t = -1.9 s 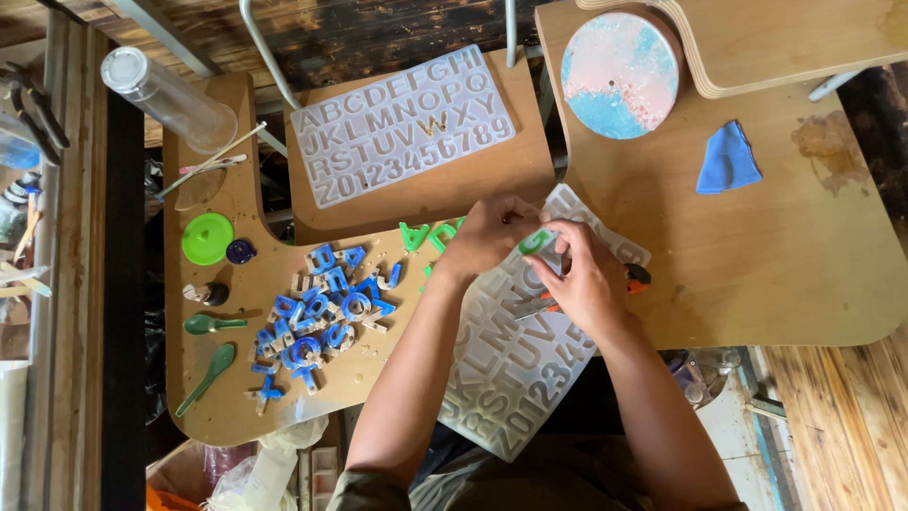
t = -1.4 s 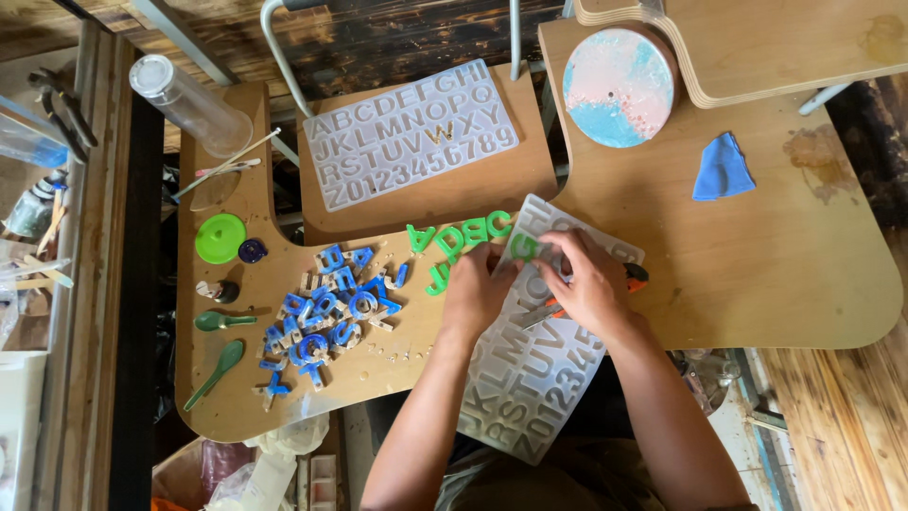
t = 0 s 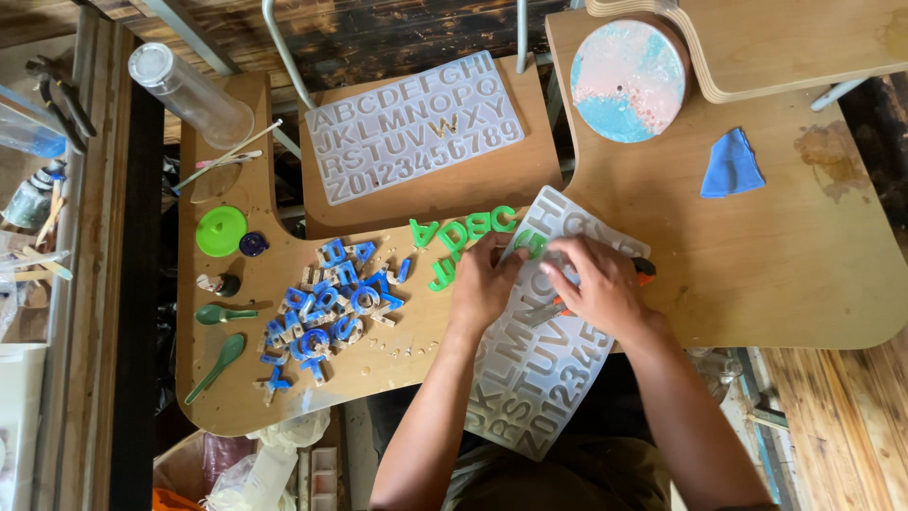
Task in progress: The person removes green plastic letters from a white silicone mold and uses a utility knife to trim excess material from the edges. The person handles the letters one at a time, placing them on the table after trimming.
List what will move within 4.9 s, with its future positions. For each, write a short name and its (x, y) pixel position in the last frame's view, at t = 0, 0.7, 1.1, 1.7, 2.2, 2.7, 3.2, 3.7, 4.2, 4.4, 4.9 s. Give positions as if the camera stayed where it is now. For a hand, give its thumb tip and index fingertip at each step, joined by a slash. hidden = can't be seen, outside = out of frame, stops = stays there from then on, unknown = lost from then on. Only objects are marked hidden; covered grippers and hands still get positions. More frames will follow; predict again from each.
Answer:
white silicone alphabet mold: (546, 326) (523, 313) (515, 321) (519, 323) (515, 319) (518, 321) (521, 327) stops
green plastic letter G: (531, 243) (539, 236) (547, 244) (550, 252) (551, 253) (552, 253) (555, 257) stops
orange utility knife: (603, 288) (698, 220) (690, 220) (701, 240) stops
left hand: (526, 255)/(524, 247) (530, 241)/(527, 249) (540, 245)/(512, 252) (539, 260)/(550, 244) (540, 255)/(555, 242) (545, 263)/(554, 245) (550, 247)/(556, 243) (550, 247)/(554, 250) (549, 247)/(553, 248) (554, 252)/(558, 238) (546, 277)/(556, 257)
right hand: (545, 264)/(546, 245) (684, 228)/(708, 216) (678, 225)/(703, 202) (572, 256)/(578, 246) (572, 252)/(573, 235) (571, 253)/(573, 237) (573, 256)/(569, 241) (572, 248)/(578, 259) (568, 247)/(569, 249) (567, 288)/(569, 186) (577, 276)/(578, 220)

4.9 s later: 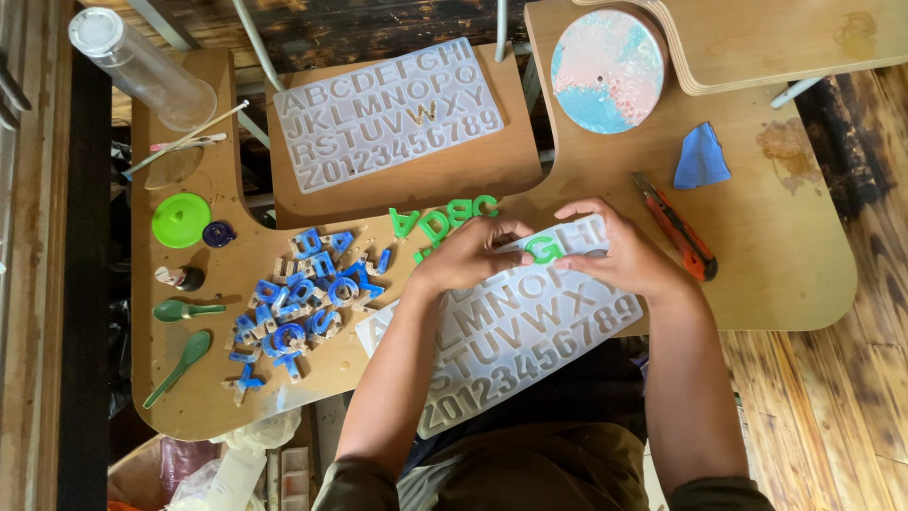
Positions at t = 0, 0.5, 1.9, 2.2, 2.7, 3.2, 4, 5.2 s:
right hand: (560, 263)/(561, 208) (557, 266)/(556, 223) (561, 263)/(557, 226) (564, 261)/(558, 230) (569, 260)/(559, 243) (559, 236)/(555, 239) (561, 237)/(557, 238) (546, 271)/(556, 232)

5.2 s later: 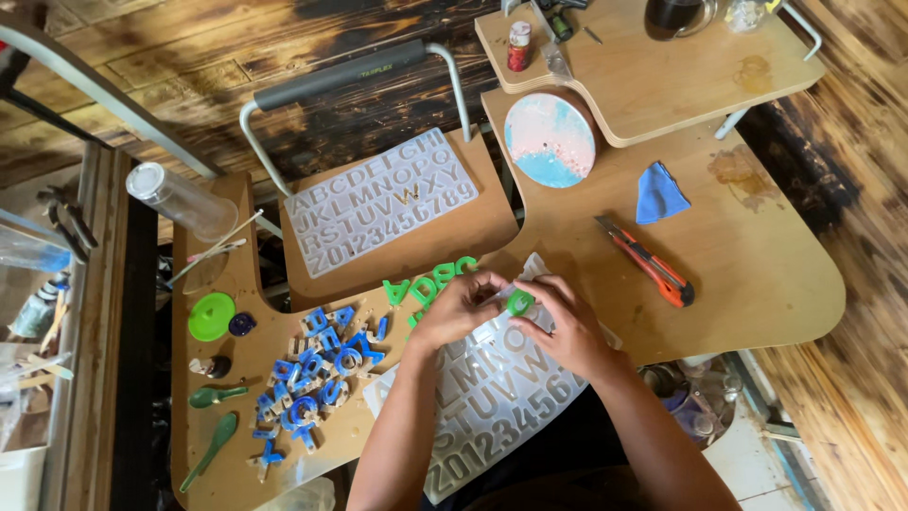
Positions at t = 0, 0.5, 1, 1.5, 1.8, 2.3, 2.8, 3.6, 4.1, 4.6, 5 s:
left hand: (501, 307)/(512, 291) (506, 293)/(517, 288) (512, 282)/(512, 291) (513, 288)/(507, 293) (521, 304)/(518, 300) (500, 290)/(500, 287) (503, 290)/(503, 289) (495, 290)/(498, 279) (498, 300)/(503, 285) (509, 307)/(508, 282) (516, 311)/(518, 290)
right hand: (515, 316)/(515, 280) (515, 307)/(528, 280) (513, 311)/(528, 289) (514, 315)/(531, 310) (516, 315)/(530, 312) (509, 315)/(515, 290) (512, 316)/(521, 298) (509, 320)/(516, 293) (510, 320)/(514, 291) (514, 319)/(519, 292) (513, 320)/(521, 299)

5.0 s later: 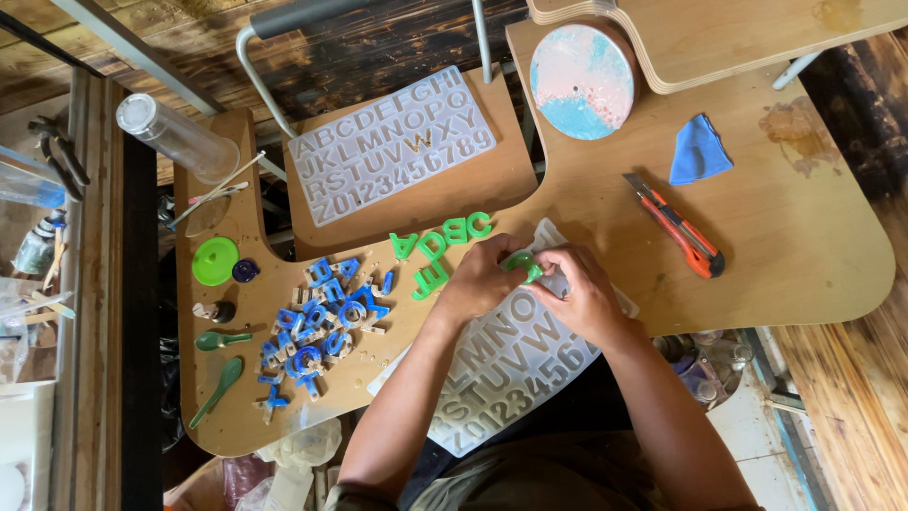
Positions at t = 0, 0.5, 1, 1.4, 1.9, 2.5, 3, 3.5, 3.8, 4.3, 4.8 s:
green plastic letter G: (522, 265) (523, 268) (525, 268) (526, 265) (528, 266) (548, 249) (541, 266) (507, 303) (492, 319) (459, 331) (452, 339)
orange utility knife: (677, 227) (677, 227) (677, 227) (677, 227) (677, 227) (677, 227) (677, 227) (677, 227) (677, 227) (677, 227) (669, 206)
left hand: (529, 273)/(533, 251) (523, 272)/(530, 253) (524, 273)/(527, 255) (514, 272)/(524, 250) (517, 270)/(528, 246) (520, 258)/(527, 237) (527, 283)/(531, 265) (494, 321)/(494, 308) (481, 334)/(482, 323) (440, 320)/(453, 326) (448, 340)/(467, 313)
right hand: (526, 283)/(536, 261) (528, 281)/(537, 266) (528, 283)/(537, 265) (527, 282)/(536, 258) (526, 284)/(535, 258) (540, 268)/(559, 236) (533, 279)/(552, 246) (516, 328)/(519, 290) (515, 328)/(503, 307) (548, 289)/(538, 293) (675, 233)/(684, 200)

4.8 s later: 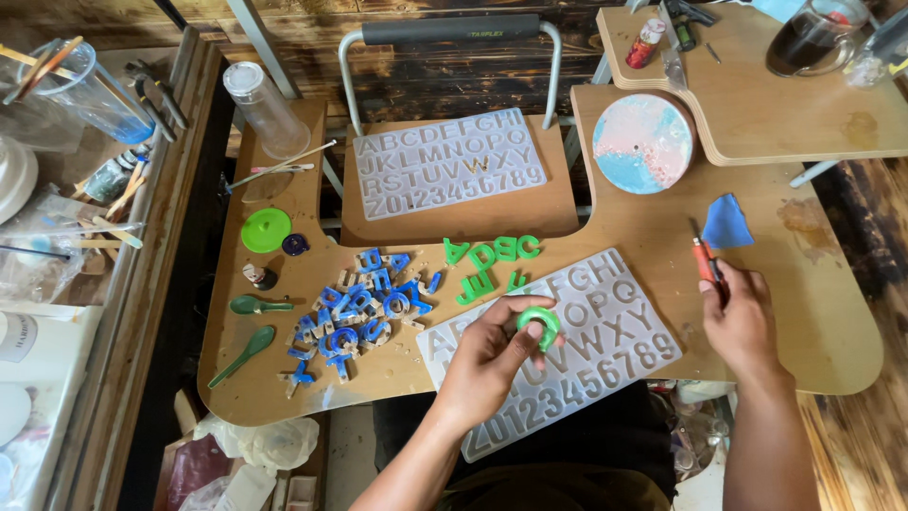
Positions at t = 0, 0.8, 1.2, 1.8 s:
green plastic letter G: (538, 326) (542, 352) (549, 367) (563, 345)
orange utility knife: (705, 263) (593, 383) (601, 365) (618, 350)
left hand: (538, 326)/(552, 307) (576, 415)/(559, 330) (576, 390)/(547, 335) (577, 367)/(571, 317)
right hand: (708, 287)/(720, 260) (578, 404)/(569, 359) (598, 379)/(577, 353) (581, 353)/(591, 365)

